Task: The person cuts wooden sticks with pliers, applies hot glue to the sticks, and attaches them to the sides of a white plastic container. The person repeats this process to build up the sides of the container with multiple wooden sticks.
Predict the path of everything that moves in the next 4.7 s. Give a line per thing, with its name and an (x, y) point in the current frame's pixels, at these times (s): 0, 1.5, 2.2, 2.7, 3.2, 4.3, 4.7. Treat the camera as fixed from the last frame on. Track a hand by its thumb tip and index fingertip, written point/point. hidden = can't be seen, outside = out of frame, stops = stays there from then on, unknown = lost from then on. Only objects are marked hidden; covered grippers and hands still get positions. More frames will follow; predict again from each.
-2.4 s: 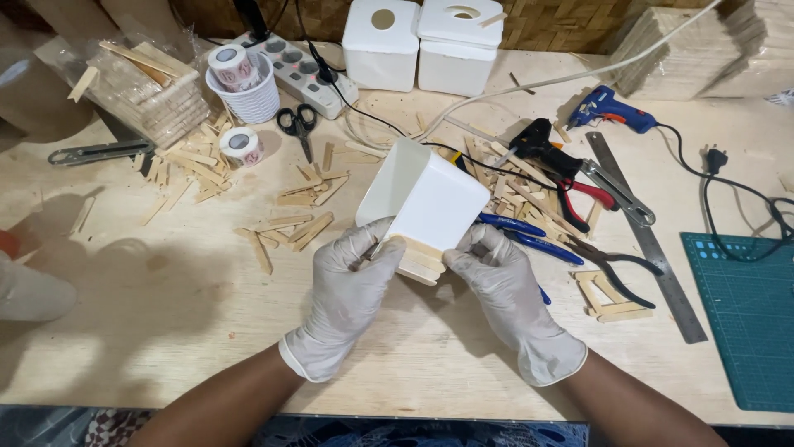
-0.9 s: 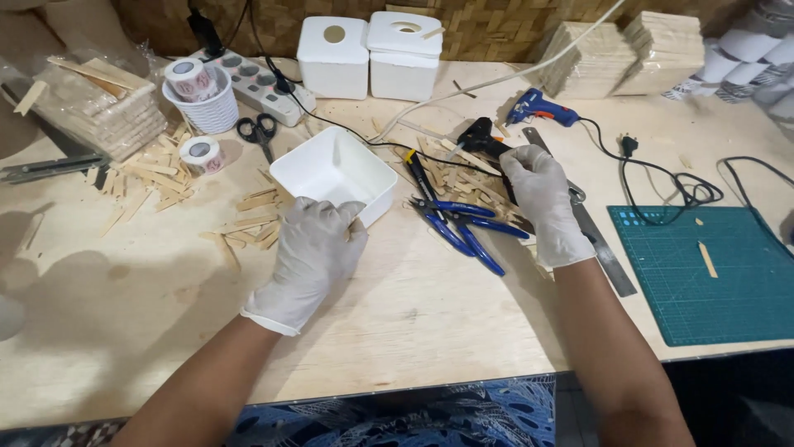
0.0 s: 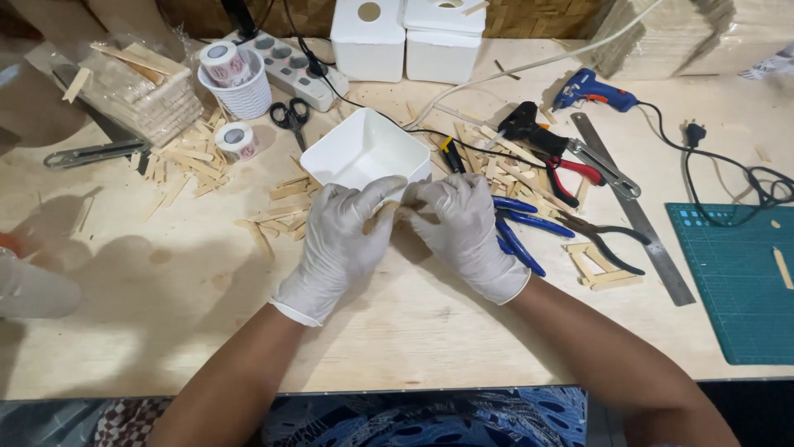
black hot glue gun: (528, 128) (528, 128) (522, 126) (527, 114) (527, 179) (489, 218) (484, 222)
flat wooden craft stick: (404, 209) (408, 213) (456, 218) (451, 208) (445, 207) (429, 212) (429, 212)
left hand: (392, 209)/(403, 182) (390, 217)/(390, 219) (436, 221)/(443, 223) (433, 216)/(431, 227) (432, 214)/(430, 221) (421, 215)/(421, 221) (424, 216)/(423, 225)
right hand: (406, 210)/(415, 196) (422, 230)/(432, 215) (528, 151)/(548, 124) (540, 144)/(544, 112) (518, 197)/(537, 168) (466, 218)/(475, 203) (472, 225)/(481, 214)

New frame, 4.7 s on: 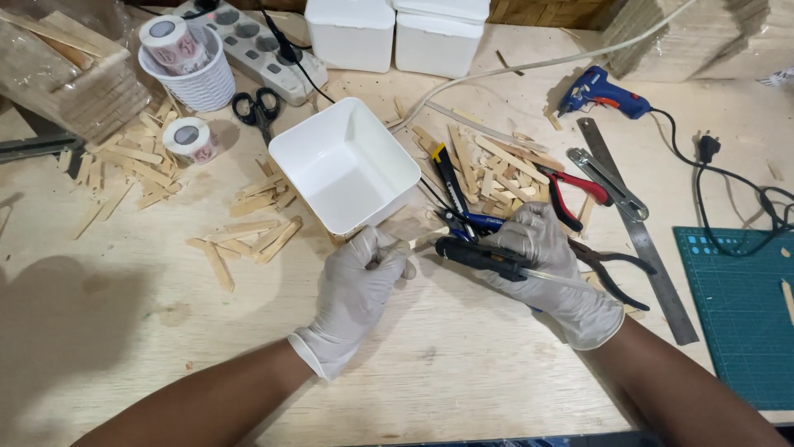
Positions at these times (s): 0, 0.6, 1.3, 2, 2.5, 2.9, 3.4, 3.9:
left hand: (410, 247)/(409, 257) (409, 251)/(409, 256) (406, 251)/(408, 255) (410, 260)/(412, 260) stops
right hand: (466, 264)/(475, 248) (470, 267)/(483, 248) (437, 262)/(444, 234) (430, 261)/(449, 240) (422, 261)/(448, 240) (430, 269)/(456, 248) (446, 270)/(463, 248) (453, 265)/(465, 240)

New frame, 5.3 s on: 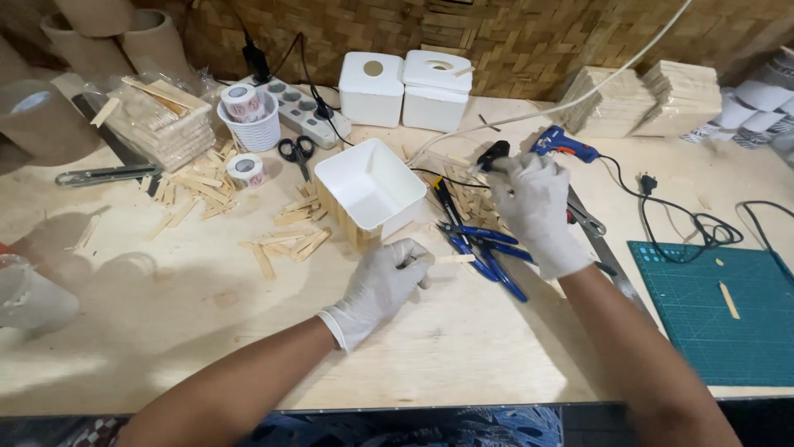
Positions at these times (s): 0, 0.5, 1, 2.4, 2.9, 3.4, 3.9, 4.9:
white plastic container partly clad in sticks: (368, 190) (368, 190) (368, 190) (428, 228) (430, 225) (425, 224) (426, 216) (427, 217)
flat wooden craft stick: (452, 260) (451, 277) (445, 275) (514, 239) (492, 216) (458, 241) (436, 255) (431, 255)
left hand: (430, 270)/(434, 269) (424, 269)/(424, 268) (416, 251)/(425, 236) (438, 274)/(427, 245) (452, 268)/(447, 246) (448, 289)/(439, 255) (443, 281)/(444, 242) (430, 249)/(445, 234)
right hand: (492, 189)/(507, 167) (460, 275)/(458, 279) (460, 290)/(452, 285) (524, 253)/(516, 251) (500, 238)/(497, 224) (465, 252)/(468, 236) (454, 261)/(457, 241) (464, 265)/(452, 254)

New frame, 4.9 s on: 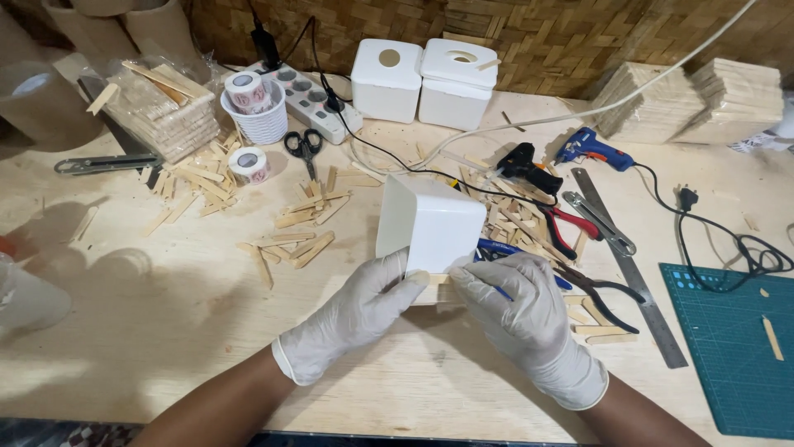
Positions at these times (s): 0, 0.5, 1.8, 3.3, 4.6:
left hand: (432, 273)/(451, 256) (423, 274)/(446, 258) (426, 274)/(435, 288) (428, 272)/(444, 250) (419, 279)/(428, 285)
right hand: (470, 290)/(457, 278) (462, 276)/(457, 271) (437, 289)/(475, 273) (439, 282)/(464, 263) (431, 282)/(469, 264)

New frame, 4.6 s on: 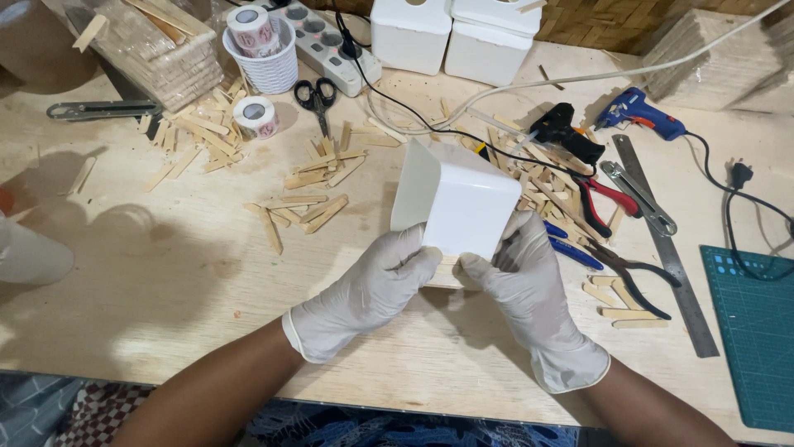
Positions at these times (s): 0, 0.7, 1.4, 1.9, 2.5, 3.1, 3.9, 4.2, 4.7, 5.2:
white plastic container partly clad in sticks: (454, 209) (452, 211) (453, 211) (454, 211) (450, 214) (454, 214) (451, 221) (443, 215) (380, 182) (397, 207)
flat wooden craft stick: (449, 261) (453, 256) (451, 256) (452, 258) (452, 259) (439, 267) (454, 266) (444, 253) (368, 237) (385, 268)
left hand: (438, 251)/(447, 259) (449, 249)/(467, 250) (450, 238)/(454, 253) (450, 241)/(454, 256) (462, 246)/(472, 251) (449, 253)/(455, 254) (457, 260)/(453, 275) (438, 229)/(439, 238) (368, 216)/(367, 220) (381, 230)/(394, 231)
right hand: (453, 257)/(497, 239) (473, 245)/(494, 235) (449, 254)/(490, 237) (455, 253)/(496, 238) (466, 256)/(485, 235) (421, 261)/(474, 223) (453, 267)/(490, 238) (509, 235)/(496, 235) (528, 216)/(515, 237) (560, 218)/(558, 241)

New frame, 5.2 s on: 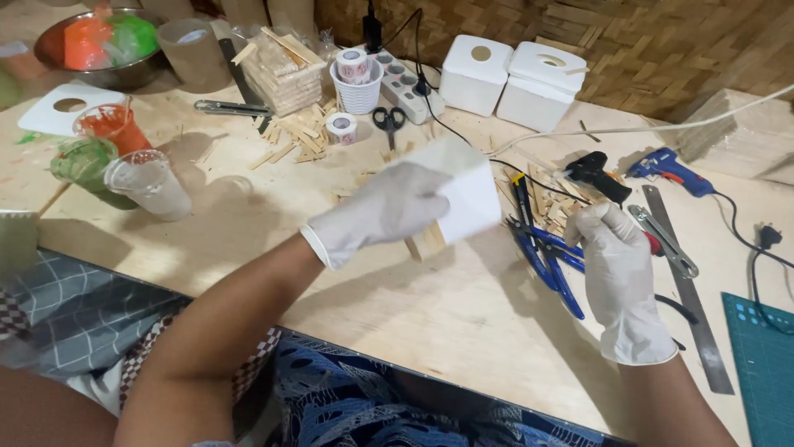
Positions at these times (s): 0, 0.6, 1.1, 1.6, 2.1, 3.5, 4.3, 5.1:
white plastic container partly clad in sticks: (449, 196) (457, 185) (455, 185) (458, 178) (455, 188) stops
flat wooden craft stick: hidden hidden hidden hidden hidden hidden (502, 330) (440, 284)
left hand: (437, 202)/(445, 210) (504, 224)/(488, 218) (471, 240)/(458, 233) (498, 245)/(492, 203) (532, 312)/(554, 314) (524, 314)/(541, 302) (478, 339)/(479, 328) (432, 298)/(429, 311)
right hand: (580, 219)/(576, 234) (539, 224)/(551, 217) (537, 226)/(544, 218) (625, 211)/(630, 206) (588, 235)/(606, 239) (600, 208)/(605, 216) (526, 326)/(526, 327) (590, 209)/(590, 208)

